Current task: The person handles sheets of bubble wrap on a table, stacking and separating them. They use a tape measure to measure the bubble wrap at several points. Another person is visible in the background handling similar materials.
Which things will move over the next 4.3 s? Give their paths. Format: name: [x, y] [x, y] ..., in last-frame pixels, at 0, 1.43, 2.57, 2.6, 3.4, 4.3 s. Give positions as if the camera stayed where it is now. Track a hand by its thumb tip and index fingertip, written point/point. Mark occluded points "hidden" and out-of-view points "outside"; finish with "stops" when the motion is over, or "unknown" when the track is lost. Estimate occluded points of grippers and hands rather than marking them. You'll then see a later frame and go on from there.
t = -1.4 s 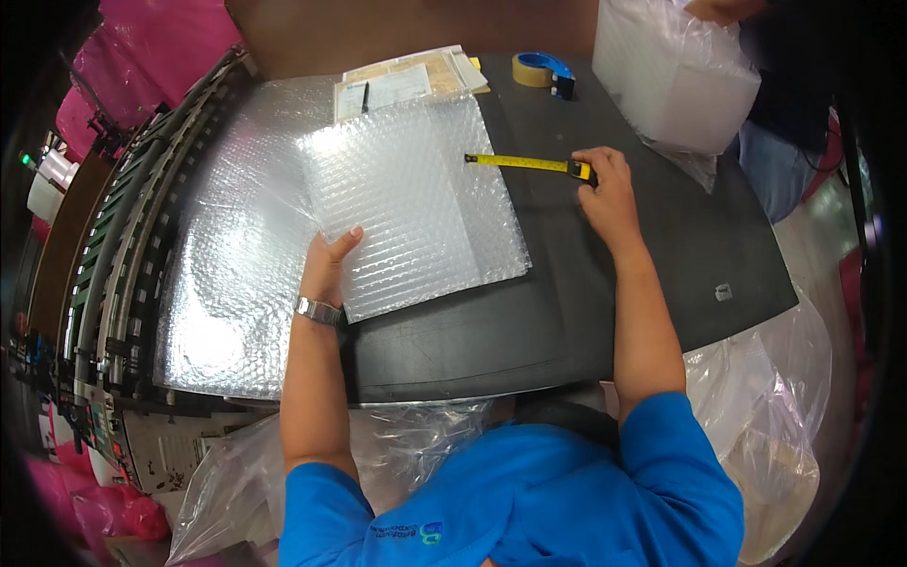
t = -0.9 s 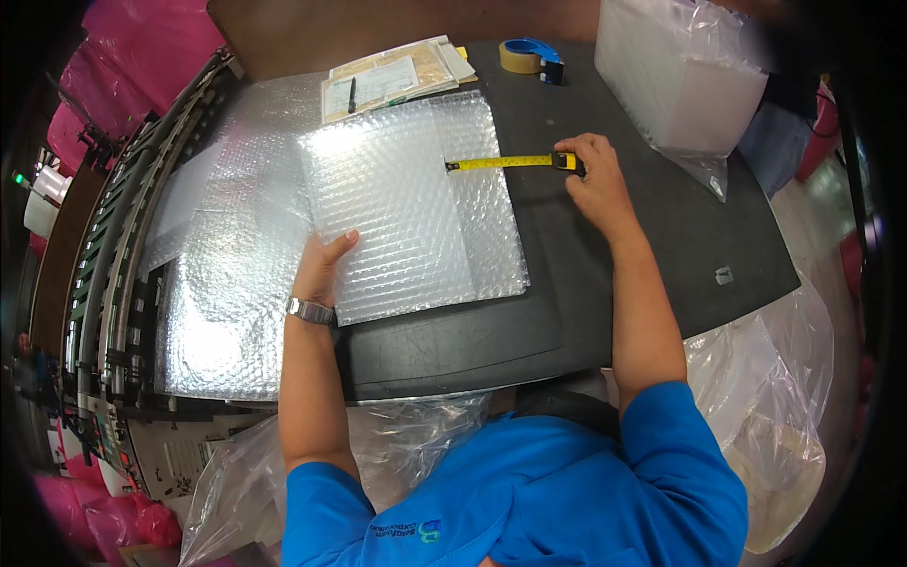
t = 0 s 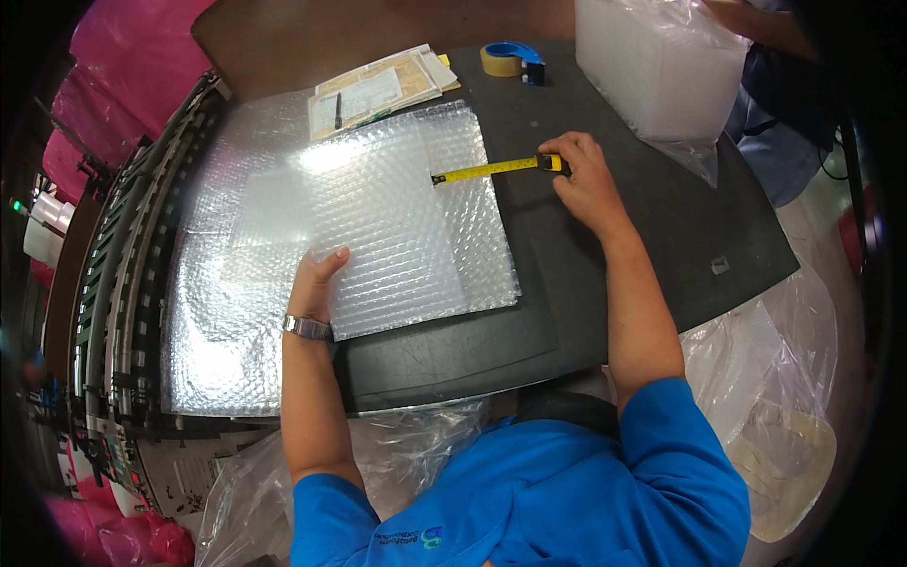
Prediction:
yellow tape measure: [547, 163] hidden [594, 168] [596, 169] [614, 172] [614, 172]
stack of bubble wrap sheets: [407, 221] [414, 248] [416, 241] [417, 240] [432, 202] [443, 217]
clear bubble wrap sheet: hidden hidden hidden hidden [332, 153] [322, 482]
left hand: [348, 251]/[340, 233] [360, 267]/[347, 231] [361, 257]/[321, 221] [361, 256]/[322, 220] [320, 237]/[319, 223] [319, 522]/[328, 513]

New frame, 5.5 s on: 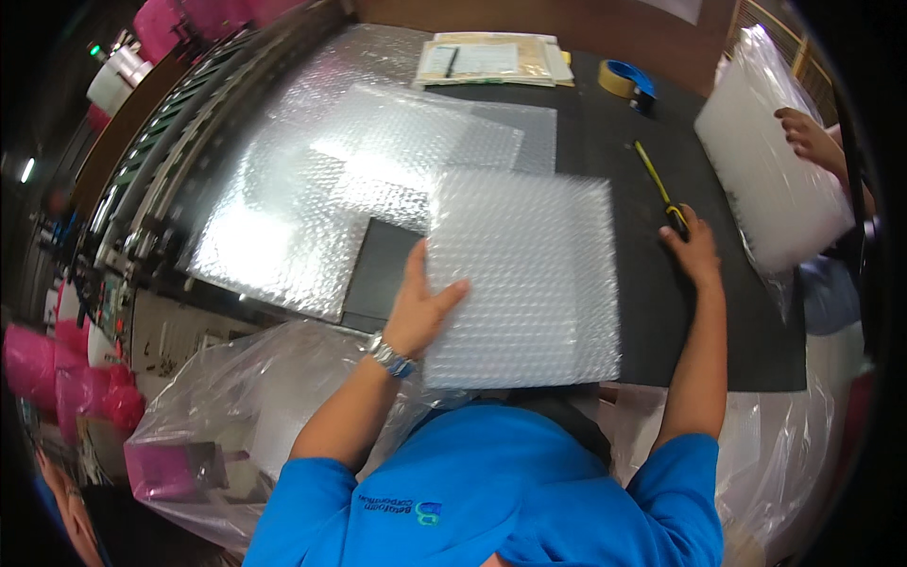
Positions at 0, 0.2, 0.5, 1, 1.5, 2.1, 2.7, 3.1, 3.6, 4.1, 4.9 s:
yellow tape measure: [676, 218] [666, 209] [662, 218] [647, 264] [644, 266] [642, 268] [675, 253] [688, 257] stops
stack of bubble wrap sheets: [522, 278] [497, 292] [500, 294] [501, 301] [503, 296] [504, 297] [503, 299] [503, 276] [511, 246] [604, 182] [499, 249]
clear bubble wrap sheet: hidden hidden hidden hidden hidden hidden hidden hidden [381, 199] [397, 277] [458, 213]
left hand: [457, 285]/[426, 243] [428, 295]/[404, 244] [432, 297]/[430, 265] [431, 293]/[430, 261] [429, 295]/[430, 257] [430, 295]/[430, 258] [430, 295]/[429, 259] [430, 304]/[383, 251] [342, 263]/[341, 236] [311, 276]/[319, 259] [382, 270]/[393, 251]
right hand: [661, 226]/[682, 202] [672, 207]/[686, 194] [657, 227]/[665, 197] [656, 274]/[651, 253] [652, 278]/[647, 256] [648, 278]/[645, 258] [667, 264]/[677, 236] [627, 257]/[629, 221] [602, 244]/[587, 222] [683, 227]/[678, 206] [601, 247]/[589, 223]

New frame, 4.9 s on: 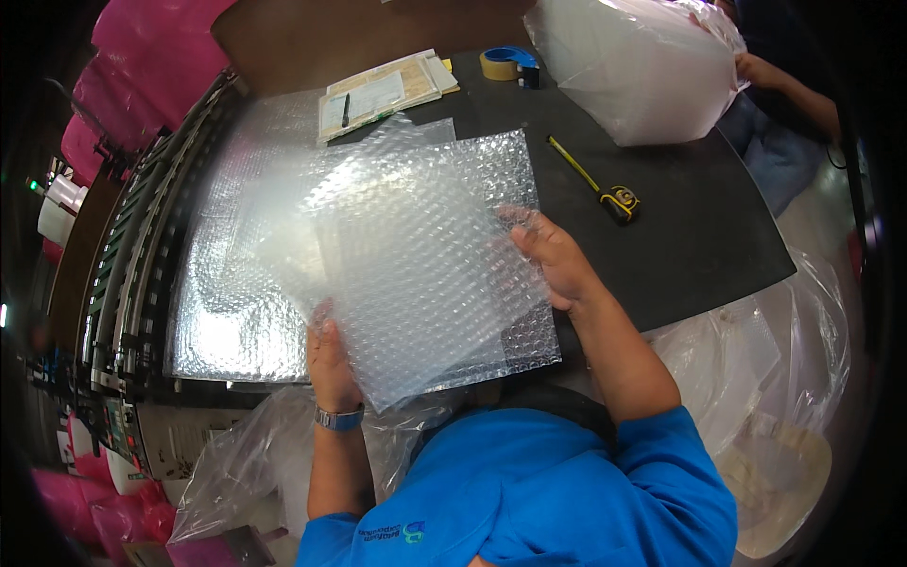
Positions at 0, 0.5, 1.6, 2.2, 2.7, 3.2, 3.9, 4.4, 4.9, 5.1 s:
stack of bubble wrap sheets: [425, 266] [433, 285] [435, 268] [428, 274] [401, 265] [352, 202] [362, 217] [366, 246] [334, 226] [383, 263]
clear bubble wrap sheet: [376, 248] hidden [833, 331] hidden hidden hidden hidden hidden hidden hidden
loose bubble wrap sheets: [343, 208] [343, 208] [343, 208] [343, 208] [302, 227] [340, 199] hidden hidden hidden hidden
left hand: [329, 320]/[336, 301] [350, 341]/[328, 304] [486, 361]/[496, 313] [364, 296]/[370, 273] [274, 229]/[237, 216] [317, 226]/[285, 207] [377, 283]/[381, 243] [385, 239]/[366, 210] [272, 205]/[294, 184] [332, 209]/[316, 201]
right hand: [516, 229]/[501, 212] [513, 236]/[484, 231] [816, 388]/[813, 378] [751, 300]/[758, 286] [486, 236]/[495, 188] [426, 132]/[467, 116] [463, 163]/[471, 141] [446, 178]/[456, 165] [464, 185]/[470, 134] [473, 212]/[477, 174]

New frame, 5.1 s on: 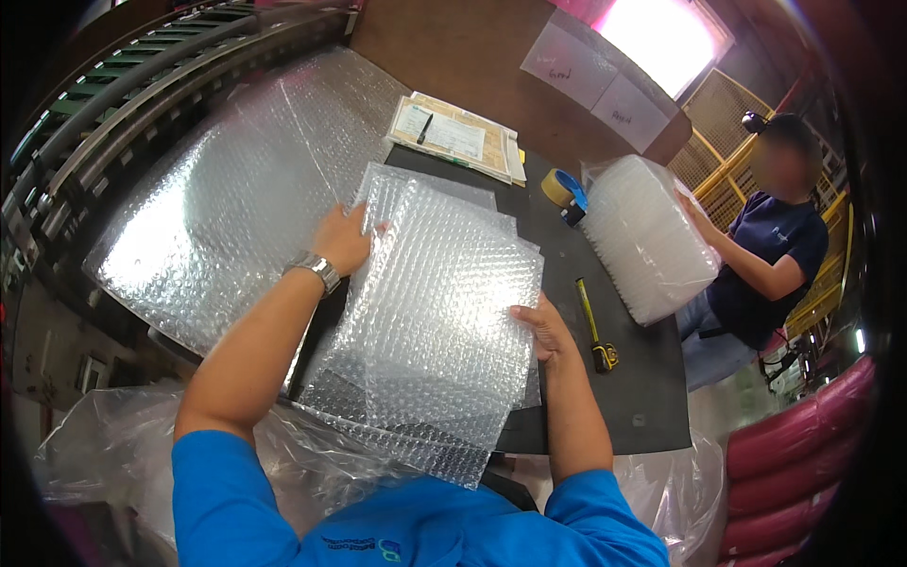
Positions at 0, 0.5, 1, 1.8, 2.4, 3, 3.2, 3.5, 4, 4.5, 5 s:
stack of bubble wrap sheets: [437, 315] [445, 305] [505, 226] [480, 250] [510, 264] [503, 274] [502, 279] [467, 283] [471, 325] [478, 336] [492, 332]
left hand: [380, 216]/[358, 192] [396, 213]/[372, 194] [347, 197]/[334, 151] [416, 272]/[395, 172] [419, 268]/[407, 193] [407, 265]/[396, 198] [411, 251]/[396, 188] [386, 232]/[371, 193] [388, 254]/[362, 216] [428, 276]/[392, 234] [435, 298]/[408, 221]
right hand: [516, 308]/[519, 273] [524, 295]/[536, 255] [601, 247]/[604, 142] [555, 242]/[544, 158] [699, 249]/[719, 206] [580, 249]/[580, 240] [582, 267]/[585, 271] [660, 308]/[668, 308] [578, 352]/[585, 336] [521, 359]/[554, 318] [535, 326]/[566, 297]

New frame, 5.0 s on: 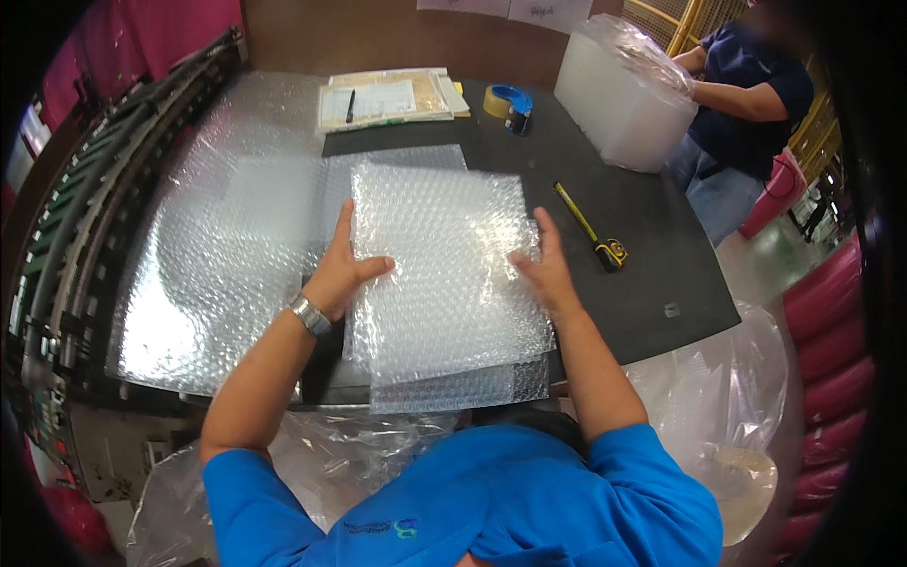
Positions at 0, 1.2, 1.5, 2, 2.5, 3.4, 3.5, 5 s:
stack of bubble wrap sheets: [446, 276] [457, 257] [466, 252] [438, 211] [370, 196] [352, 227] [353, 229] [454, 233]
left hand: [391, 264]/[348, 203] [394, 356]/[372, 308] [379, 355]/[363, 326] [373, 300]/[361, 267] [292, 283]/[332, 255] [340, 296]/[361, 254] [336, 297]/[358, 254] [407, 320]/[385, 299]
right hand: [513, 250]/[541, 208] [559, 304]/[552, 236] [591, 300]/[573, 222] [581, 239]/[604, 178] [566, 262]/[539, 230] [443, 362]/[436, 323] [453, 367]/[452, 320] [549, 260]/[553, 195]

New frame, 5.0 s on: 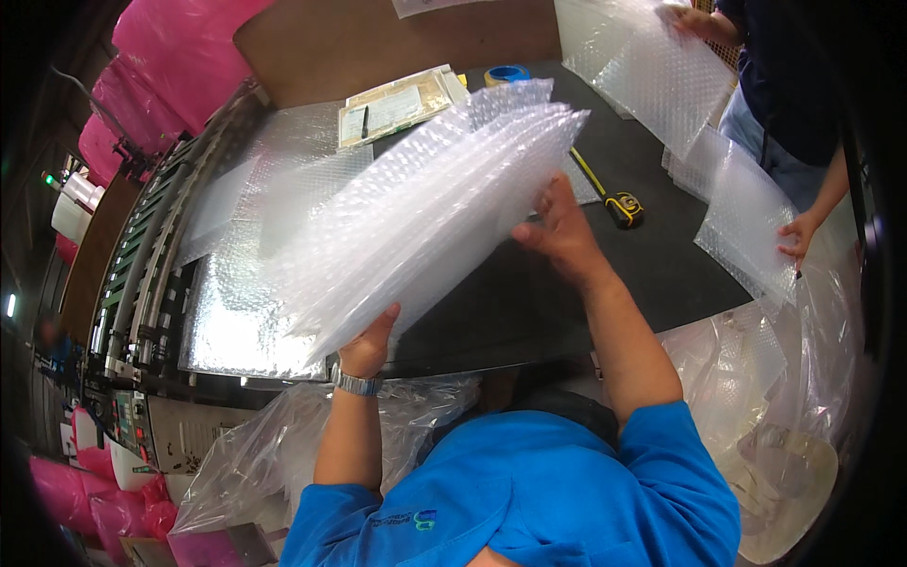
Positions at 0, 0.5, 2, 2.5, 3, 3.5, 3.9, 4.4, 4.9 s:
stack of bubble wrap sheets: [425, 220] [346, 202] [352, 225] [329, 208] [276, 210] [300, 195] [312, 197] [320, 224] [299, 214]
left hand: [396, 302]/[380, 286] [319, 262]/[331, 249] [309, 291]/[342, 268] [293, 281]/[316, 258] [287, 274]/[277, 263] [318, 283]/[274, 283] [321, 287]/[276, 283] [331, 289]/[292, 271] [320, 290]/[278, 279]
right hand: [519, 229]/[533, 163] [553, 191]/[552, 180] [548, 230]/[550, 238] [546, 235]/[548, 238] [545, 241]/[547, 239] [546, 244]/[548, 241] [544, 242]/[546, 240] [289, 247]/[268, 192] [288, 106]/[318, 103]

